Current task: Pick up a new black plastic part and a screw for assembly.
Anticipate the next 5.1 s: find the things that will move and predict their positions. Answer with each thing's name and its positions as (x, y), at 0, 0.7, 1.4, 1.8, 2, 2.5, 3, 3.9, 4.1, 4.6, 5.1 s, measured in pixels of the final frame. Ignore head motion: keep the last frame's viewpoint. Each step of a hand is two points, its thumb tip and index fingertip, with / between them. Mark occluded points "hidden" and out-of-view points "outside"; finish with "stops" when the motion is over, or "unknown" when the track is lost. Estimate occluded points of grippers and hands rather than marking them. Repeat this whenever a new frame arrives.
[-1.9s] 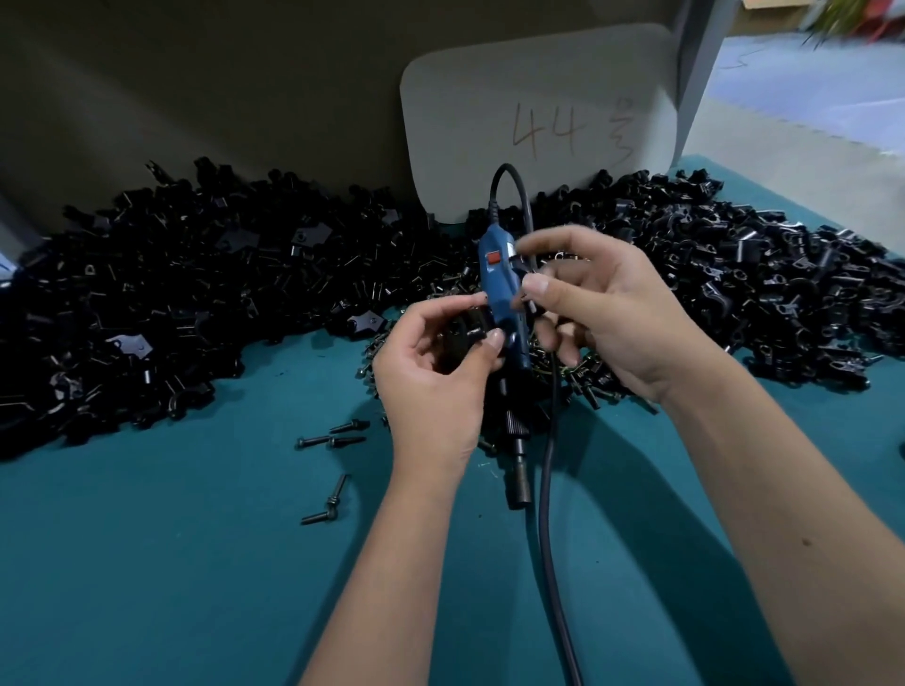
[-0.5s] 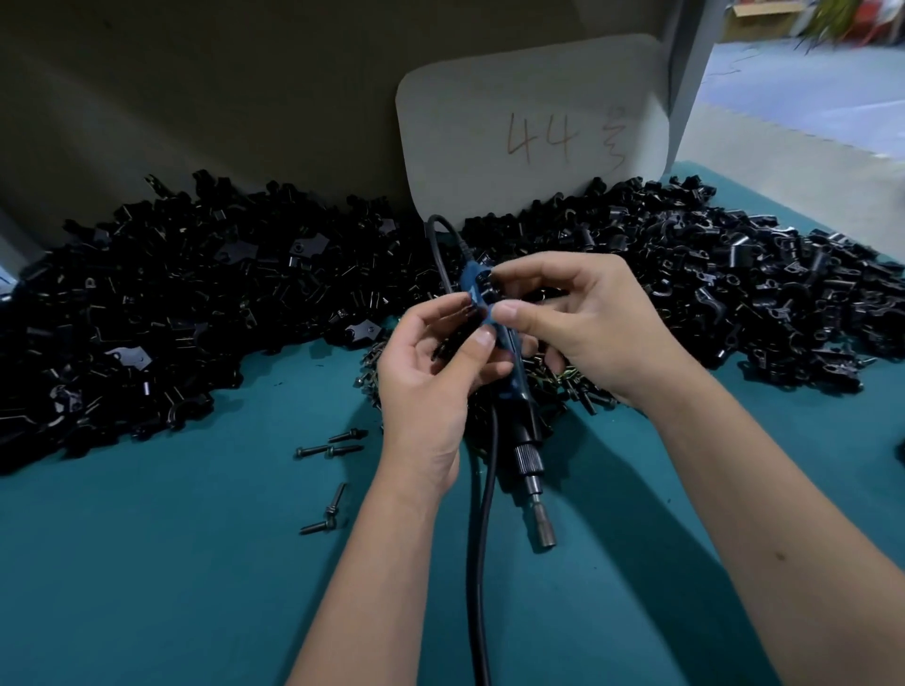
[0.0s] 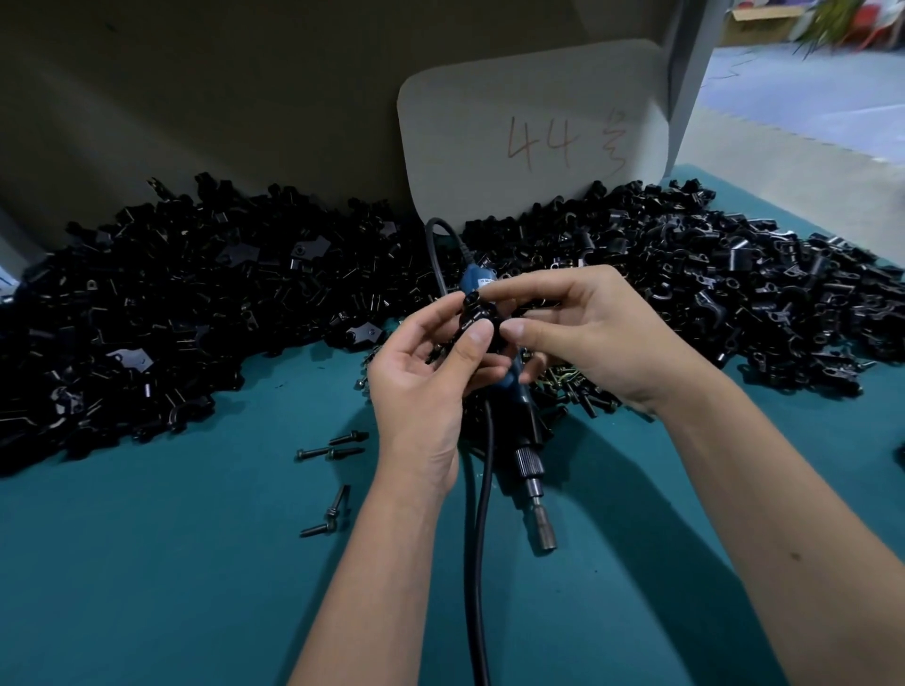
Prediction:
black plastic clamp body: (470, 344) (481, 346) (493, 335) (494, 337) (493, 338) (498, 342) (497, 346) (508, 339) stops
black plastic clamp cap: (481, 310) (494, 315) (501, 310) (500, 314) (500, 315) (506, 322) (500, 323) (512, 317) stops
dark metal screw: hidden hidden hidden hidden (575, 341) (525, 287) (503, 311) (512, 301) stops
left hand: (489, 326)/(468, 299) (499, 333)/(486, 307) (515, 331)/(498, 308) (511, 331)/(495, 306) (511, 332)/(495, 305) (515, 335)/(499, 304) (516, 338)/(500, 308) (525, 330)/(506, 302) (524, 329)/(500, 306) (525, 334)/(504, 307) (517, 330)/(497, 304)
right hand: (509, 329)/(485, 297) (519, 349)/(494, 297) (574, 412)/(611, 397) (600, 393)/(614, 390) (580, 347)/(589, 363) (535, 293)/(530, 278) (512, 316)/(512, 307) (520, 303)/(507, 293) (508, 297)/(518, 314) (511, 287)/(534, 315) (518, 295)/(505, 298)

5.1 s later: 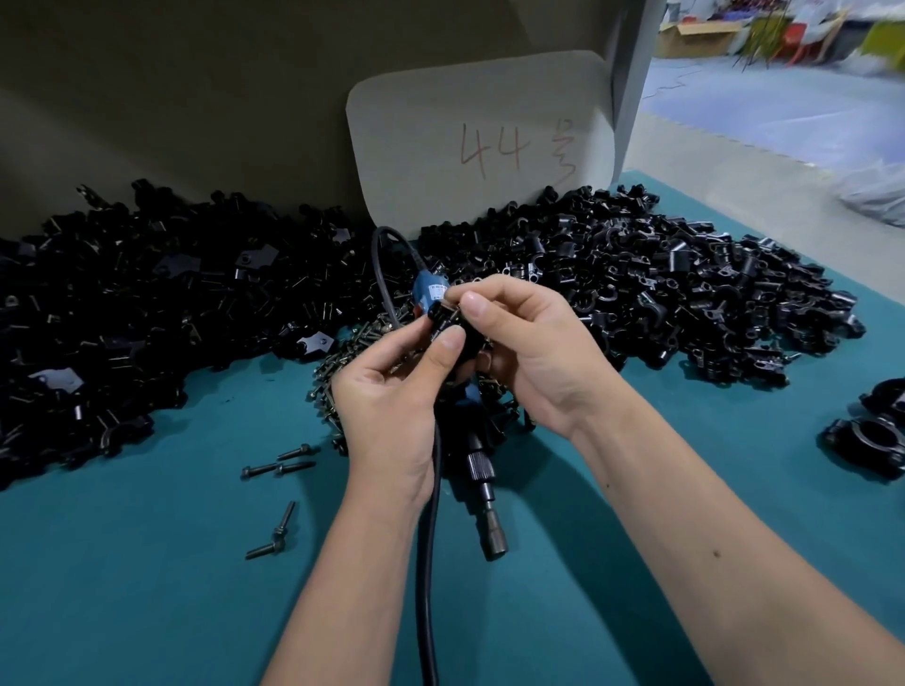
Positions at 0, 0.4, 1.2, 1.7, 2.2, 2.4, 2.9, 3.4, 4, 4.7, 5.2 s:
black plastic clamp body: (452, 345) (449, 347) (428, 349) (433, 340) (434, 340) (435, 343) (448, 345) (427, 340) (421, 341) (437, 349) (437, 359)
black plastic clamp cap: (452, 322) (450, 325) (435, 328) (435, 319) (433, 318) (436, 320) (448, 323) (431, 319) (423, 324) (438, 327) (446, 339)
dark metal screw: (451, 304) (446, 306) (436, 312) (448, 306) (444, 305) (439, 305) (445, 303) (407, 310) (402, 315) hidden hidden
dark metal screw: hidden hidden hidden hidden hidden hidden hidden hidden (487, 282) (446, 300) (441, 314)
left hand: (461, 336)/(442, 311) (463, 342)/(443, 322) (449, 342)/(428, 314) (448, 333)/(429, 303) (445, 332)/(429, 305) (452, 337)/(433, 306) (467, 337)/(438, 309) (425, 328)/(423, 326) (453, 344)/(431, 322) (459, 344)/(451, 321) (433, 320)/(434, 315)
right hand: (460, 302)/(448, 305) (450, 300)/(473, 320) (443, 307)/(454, 327) (455, 318)/(456, 280) (456, 319)/(452, 280) (450, 318)/(440, 299) (445, 291)/(463, 313) (521, 426)/(540, 400) (501, 273)/(486, 292) (450, 299)/(460, 314) (442, 310)/(443, 325)

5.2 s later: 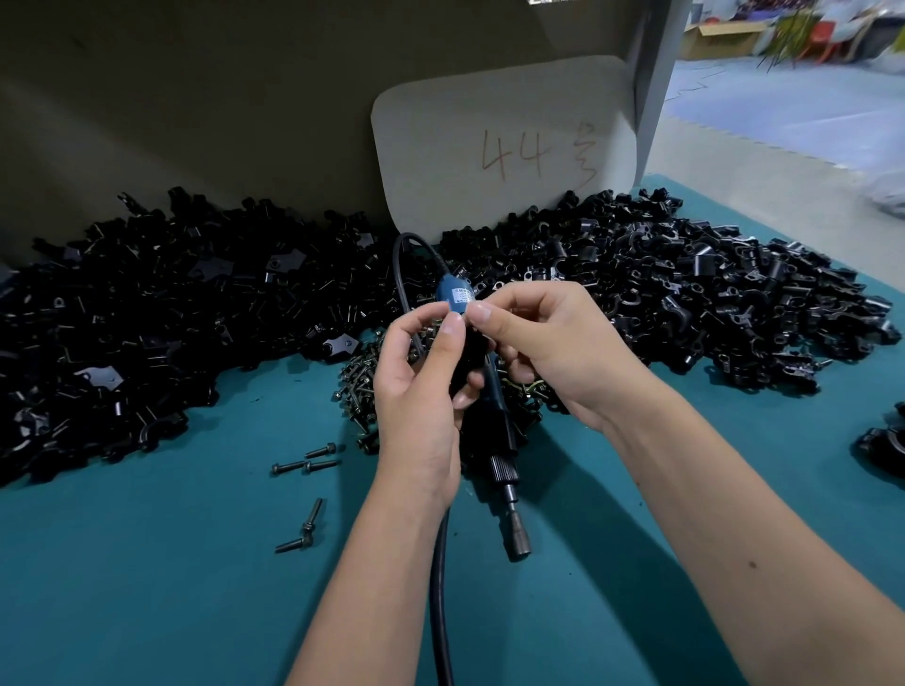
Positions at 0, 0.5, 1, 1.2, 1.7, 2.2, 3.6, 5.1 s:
black plastic clamp body: (462, 361) (451, 373) (452, 371) (451, 370) (415, 368) (424, 364) (447, 356) (447, 365)
black plastic clamp cap: (471, 341) (462, 349) (463, 343) (463, 346) (421, 344) (428, 341) (454, 325) (456, 341)
dark metal screw: hidden (426, 329) (425, 325) (426, 324) (383, 323) (386, 329) (427, 304) (416, 322)
dark metal screw: (467, 317) (461, 322) (467, 315) (459, 317) (424, 325) (429, 323) (474, 305) (452, 316)
left hand: (459, 322)/(459, 318) (450, 330)/(457, 328) (451, 322)/(456, 316) (455, 321)/(458, 324) (406, 323)/(409, 326) (406, 319)/(415, 325) (452, 322)/(472, 309) (442, 316)/(452, 325)
right hand: (468, 312)/(469, 327) (463, 317)/(461, 323) (471, 308)/(447, 315) (461, 314)/(460, 328) (457, 338)/(498, 328) (460, 291)/(463, 306) (481, 293)/(448, 297) (456, 317)/(457, 293)

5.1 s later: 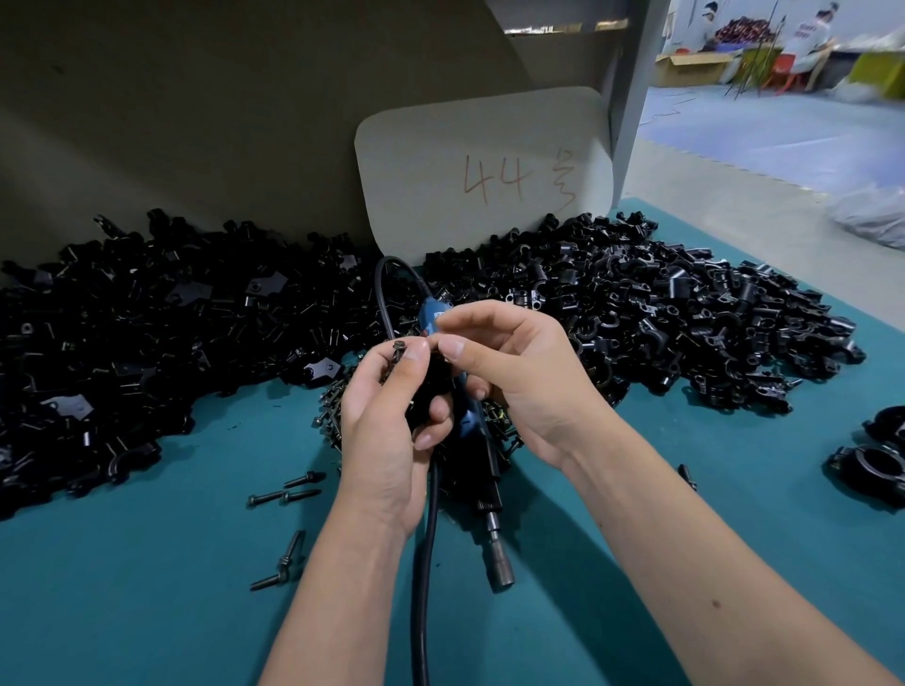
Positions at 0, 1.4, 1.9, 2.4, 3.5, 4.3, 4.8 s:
black plastic clamp body: (428, 392) (421, 391) (418, 394) (422, 393) (427, 390) (410, 395) (424, 395)
black plastic clamp cap: (437, 368) (428, 368) (427, 373) (429, 371) (433, 372) (411, 376) (434, 375)
dark metal screw: (433, 344) (429, 350) (428, 352) (429, 349) (423, 351) (426, 362) (435, 354)
left hand: (423, 343)/(433, 351) (413, 347)/(430, 357) (410, 352)/(424, 357) (407, 347)/(430, 356) (409, 351)/(413, 362) (363, 334)/(413, 363) (421, 355)/(424, 363)
right hand: (437, 344)/(438, 321) (438, 350)/(423, 355) (439, 350)/(419, 354) (439, 346)/(428, 352) (434, 348)/(430, 356) (438, 363)/(430, 331) (440, 355)/(438, 329)

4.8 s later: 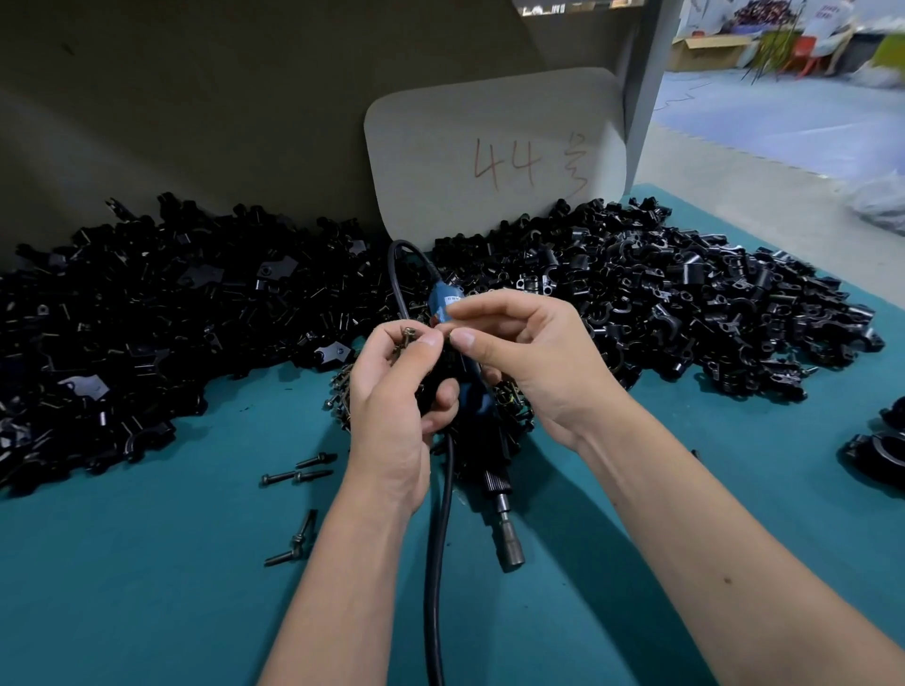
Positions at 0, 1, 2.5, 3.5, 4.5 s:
blue electric screwdriver: (477, 405) (477, 405) (477, 405) (477, 405) (474, 366)
black plastic clamp body: (436, 376) (438, 382) (434, 379) (444, 378) (334, 369)
dark metal screw: (410, 335) (420, 337) (396, 340) hidden (339, 352)
left hand: (433, 337)/(436, 345) (443, 348)/(460, 335) (416, 335)/(424, 345) (470, 354)/(447, 346) (354, 330)/(342, 348)
right hand: (452, 336)/(451, 311) (463, 334)/(464, 314) (432, 340)/(443, 346) (450, 343)/(459, 354) (454, 360)/(477, 340)

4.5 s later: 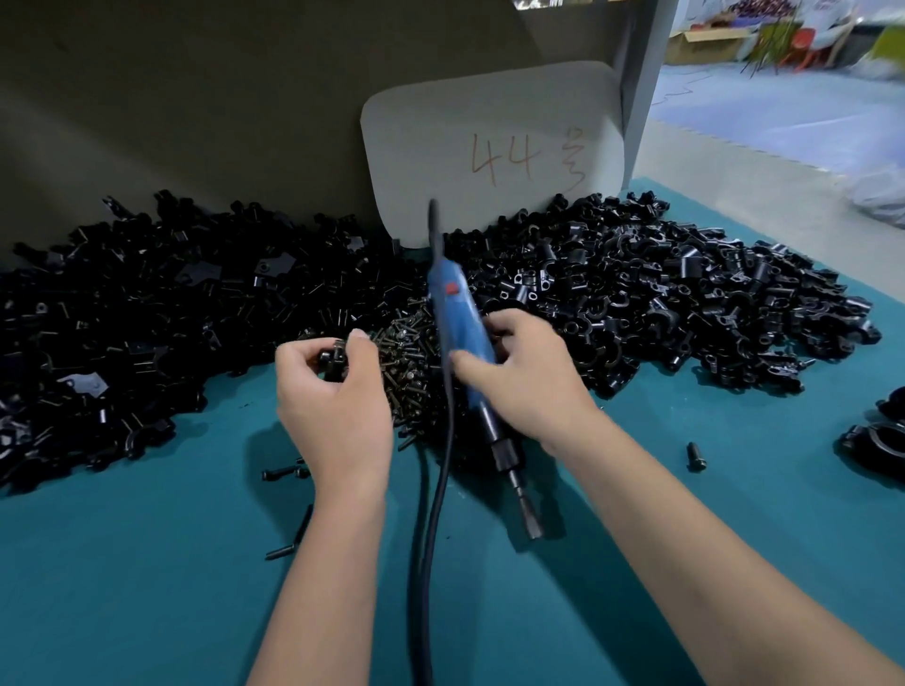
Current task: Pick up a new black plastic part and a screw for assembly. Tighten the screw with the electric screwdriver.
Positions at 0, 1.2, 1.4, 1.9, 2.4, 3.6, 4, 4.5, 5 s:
blue electric screwdriver: (472, 361) (628, 267) (625, 270) (608, 260) (609, 279) (630, 266) (633, 269) (640, 257) (638, 257)
black plastic clamp body: (332, 365) (415, 388) (419, 390) (419, 392) (415, 387) (428, 396) (430, 393) stops
dark metal screw: (337, 348) (412, 381) (416, 383) (420, 385) (419, 381) (431, 388) (434, 383) (436, 379) (423, 375)
left hand: (352, 326)/(340, 343) (444, 384)/(437, 389) (450, 388)/(441, 391) (451, 387)/(442, 389) (444, 379)/(432, 381) (459, 387)/(455, 394) (466, 384)/(454, 381) (465, 381)/(455, 381) (458, 377)/(451, 378)
right hand: (452, 355)/(475, 335) (595, 210)/(612, 220) (597, 211)/(609, 228) (597, 191)/(580, 218) (593, 204)/(607, 238) (608, 219)/(638, 236) (613, 221)/(641, 238) (620, 189)/(638, 215) (623, 187)/(638, 214)

